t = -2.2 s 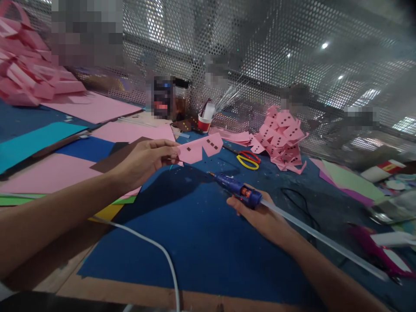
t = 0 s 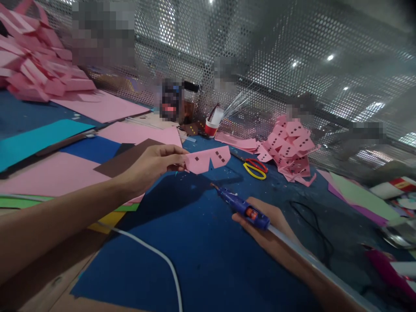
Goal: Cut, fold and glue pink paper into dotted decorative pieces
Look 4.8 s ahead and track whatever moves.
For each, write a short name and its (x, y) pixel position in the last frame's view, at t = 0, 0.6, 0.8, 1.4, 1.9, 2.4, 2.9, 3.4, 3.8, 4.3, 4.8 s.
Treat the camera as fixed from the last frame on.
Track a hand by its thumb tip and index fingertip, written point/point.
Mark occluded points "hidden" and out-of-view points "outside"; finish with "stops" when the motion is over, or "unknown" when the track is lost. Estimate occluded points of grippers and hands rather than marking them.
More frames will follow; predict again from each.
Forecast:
pink dotted paper glasses: (209, 158) (216, 176) (217, 180) (217, 182) (218, 181) (217, 180) stops
blue hot glue gun: (244, 209) (236, 219) (234, 220) stops
left hand: (189, 159)/(191, 157) (196, 172)/(200, 172) (196, 174)/(201, 175) (198, 176)/(202, 176) (197, 175)/(201, 176) (197, 173)/(201, 175) stops
right hand: (237, 216)/(245, 220) (243, 221)/(239, 214) (241, 221)/(237, 212) (238, 219)/(236, 211) (238, 220)/(236, 211) (239, 221)/(236, 213) (242, 221)/(236, 215) (243, 222)/(238, 217) (241, 221)/(239, 219) (240, 220)/(241, 220) (241, 222)/(243, 223)

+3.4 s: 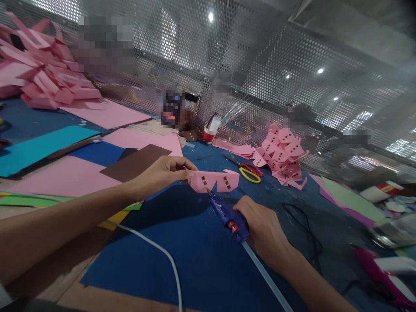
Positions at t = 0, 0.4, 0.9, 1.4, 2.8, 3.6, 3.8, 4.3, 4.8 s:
pink dotted paper glasses: (214, 179) (214, 179) (214, 179) (214, 179) (213, 176) (200, 152) (200, 154) stops
blue hot glue gun: (229, 217) (229, 218) (228, 218) (229, 218) (234, 213) (235, 189) (227, 191) (227, 192) (229, 193)
left hand: (196, 174)/(199, 175) (196, 174)/(199, 175) (196, 174)/(199, 176) (196, 174)/(199, 175) (195, 172)/(198, 173) (183, 153)/(185, 153) (184, 155)/(185, 154) stops
right hand: (238, 221)/(233, 216) (236, 220)/(235, 218) (235, 219)/(236, 219) (236, 221)/(238, 222) (237, 218)/(235, 216) (225, 200)/(228, 205) (221, 199)/(224, 204) (221, 201)/(225, 206) (223, 202)/(228, 209)

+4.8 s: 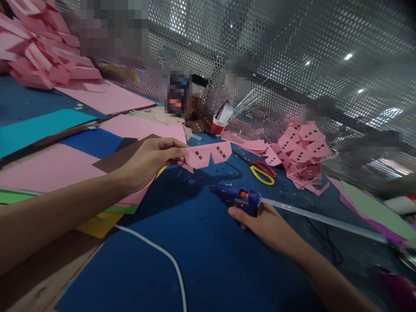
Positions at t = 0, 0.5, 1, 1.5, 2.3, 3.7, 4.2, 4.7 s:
pink dotted paper glasses: (209, 153) (216, 166) (221, 178) stops
blue hot glue gun: (239, 198) (252, 219) (238, 227) (235, 230) (238, 227) (234, 231) (234, 232) (237, 230)
left hand: (189, 153)/(191, 149) (196, 162)/(199, 160) (200, 171)/(202, 171) stops
right hand: (232, 209)/(236, 215) (251, 224)/(249, 221) (258, 222)/(244, 218) (248, 219)/(244, 218) (254, 216)/(246, 215) (249, 220)/(241, 217) stops

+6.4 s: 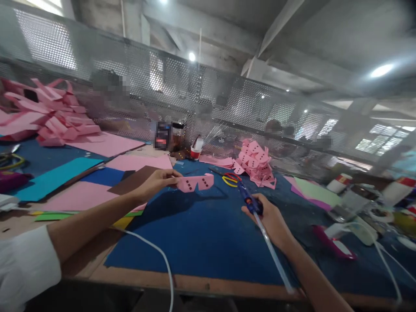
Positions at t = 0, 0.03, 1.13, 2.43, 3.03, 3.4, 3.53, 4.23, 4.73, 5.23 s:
pink dotted paper glasses: (196, 181) (196, 182) (202, 182) (208, 188) (213, 187) (217, 196) (215, 197) (209, 192) (210, 197) (209, 203)
blue hot glue gun: (250, 201) (253, 202) (279, 191) (272, 191) (278, 200) stops
left hand: (182, 180)/(184, 180) (182, 180)/(184, 180) (190, 183)/(190, 181) (195, 184)/(194, 185) (197, 186)/(199, 185) (199, 195)/(202, 195) (198, 194)/(201, 194) (200, 181)/(202, 185) (199, 186)/(202, 189) (201, 188)/(204, 192)
right hand: (246, 208)/(248, 200) (250, 209)/(252, 201) (278, 196)/(282, 190) (261, 188)/(262, 186) (235, 177)/(230, 173) (233, 180)/(228, 179) (233, 181)/(228, 179) (229, 186)/(225, 182) (226, 189)/(224, 180) (225, 194)/(220, 193)

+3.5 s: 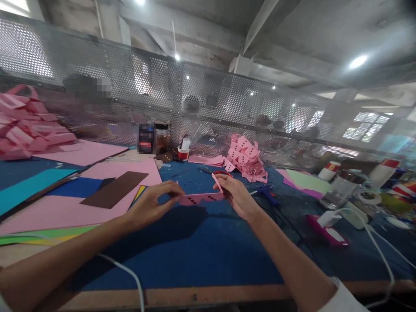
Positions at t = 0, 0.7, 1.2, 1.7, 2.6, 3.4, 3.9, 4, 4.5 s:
pink dotted paper glasses: (201, 198) (194, 193) (196, 198) (193, 205) (201, 199) (193, 208) (190, 211) stops
left hand: (181, 197)/(185, 196) (182, 182)/(186, 186) (182, 187)/(187, 191) (184, 189)/(189, 193) (205, 191)/(205, 189) (204, 193)/(203, 195) (202, 193)/(202, 195) stops
right hand: (219, 179)/(215, 177) (215, 185)/(212, 181) (212, 188)/(211, 178) (209, 193)/(204, 193) (211, 188)/(207, 189) (210, 188)/(205, 190) (208, 190)/(206, 191) (210, 190)/(206, 187) (206, 196)/(203, 191)

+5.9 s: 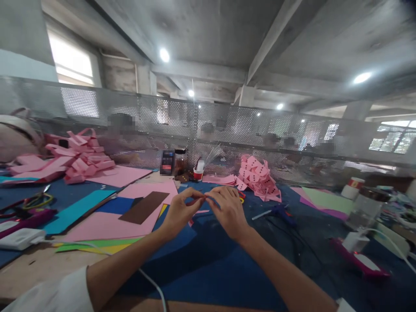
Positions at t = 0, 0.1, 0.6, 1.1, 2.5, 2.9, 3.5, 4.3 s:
left hand: (205, 198)/(206, 199) (206, 199)/(206, 200) (208, 201)/(207, 203) (209, 203)/(208, 205) (210, 205)/(206, 207) stops
right hand: (209, 200)/(206, 195) (210, 200)/(207, 194) (211, 204)/(209, 198) (212, 204)/(209, 199) (213, 204)/(211, 204) stops

